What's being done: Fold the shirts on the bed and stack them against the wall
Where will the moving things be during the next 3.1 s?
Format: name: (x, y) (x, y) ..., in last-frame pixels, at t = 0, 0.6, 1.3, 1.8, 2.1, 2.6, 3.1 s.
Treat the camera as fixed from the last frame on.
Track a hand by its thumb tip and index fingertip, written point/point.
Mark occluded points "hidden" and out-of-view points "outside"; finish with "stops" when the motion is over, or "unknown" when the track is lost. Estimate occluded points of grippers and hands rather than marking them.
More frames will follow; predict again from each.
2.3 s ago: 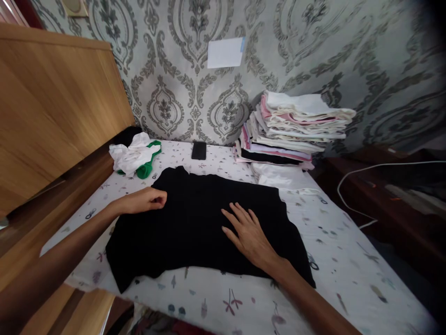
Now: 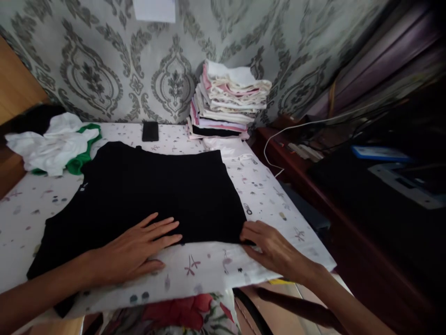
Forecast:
black shirt: (143, 200) (151, 202) (173, 213) (173, 212) (173, 213) (150, 217) (151, 218)
left hand: (164, 260)/(183, 235) (239, 249)/(246, 221) unknown
right hand: (244, 240)/(242, 245) (213, 164)/(204, 160) (207, 155)/(207, 156) (215, 165)/(214, 167) (220, 173)/(217, 175) (223, 169)/(217, 163) (230, 164)/(223, 165)

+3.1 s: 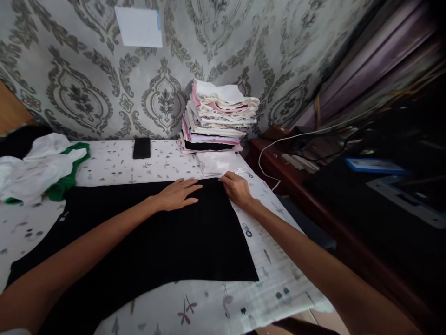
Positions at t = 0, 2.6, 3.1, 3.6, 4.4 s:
black shirt: (143, 242) (149, 218) (146, 217) (151, 215) (163, 212)
left hand: (198, 200)/(202, 186) (51, 232)/(56, 233) unknown
right hand: (225, 181)/(218, 181) (221, 215)/(232, 222) (229, 210)/(232, 219) (222, 197)/(221, 191) (201, 187)/(199, 177)

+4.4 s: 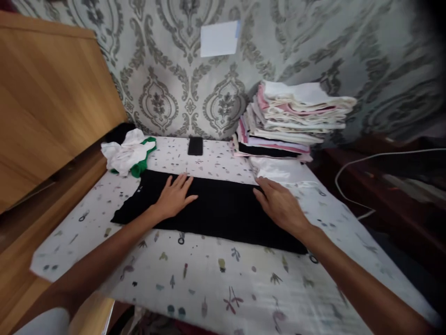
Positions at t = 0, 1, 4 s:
black shirt: (213, 207) (204, 206) (171, 202)
left hand: (196, 195)/(191, 178) (166, 192)/(165, 179) (206, 189)/(205, 181)
right hand: (256, 192)/(254, 182) (279, 195)/(271, 190) (213, 200)/(216, 187)

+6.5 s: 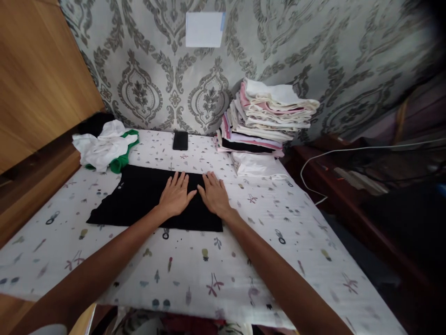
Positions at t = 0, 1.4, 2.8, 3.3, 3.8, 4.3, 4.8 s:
black shirt: (156, 197) (196, 205) (158, 204) (164, 203) (168, 201) (164, 205) (164, 207)
left hand: (195, 190)/(187, 176) (218, 188)/(214, 177) unknown
right hand: (199, 185)/(203, 174) (228, 181)/(226, 183) (159, 204)/(155, 188) (149, 226)/(147, 204) (147, 236)/(146, 210) (171, 198)/(175, 182) (187, 195)/(194, 183)

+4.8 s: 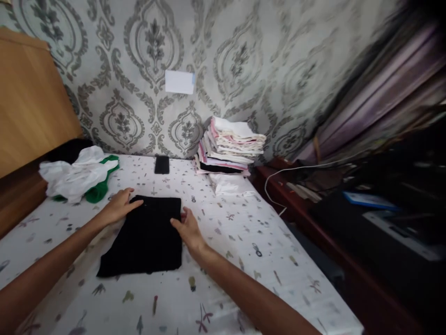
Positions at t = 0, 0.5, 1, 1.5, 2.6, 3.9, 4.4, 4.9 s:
black shirt: (148, 234) (152, 235) (182, 239) (183, 240) (182, 237) (244, 127) (241, 130) (246, 123)
crumpled white shirt: (75, 176) (75, 176) (75, 176) (75, 176) (75, 176) (75, 176) (75, 176) (80, 161)
left hand: (143, 201)/(137, 192) (150, 207)/(154, 197) (162, 214)/(157, 211) (165, 210)/(157, 211) (164, 213)/(165, 215) (236, 126)/(236, 120) (163, 161)/(165, 155) (71, 116)/(73, 119)
right hand: (172, 219)/(178, 206) (172, 245)/(175, 237) (223, 195)/(221, 193) (228, 182)/(229, 188) (197, 244)/(212, 249) (259, 126)/(258, 124) (232, 128)/(225, 128) (217, 114)/(215, 112)

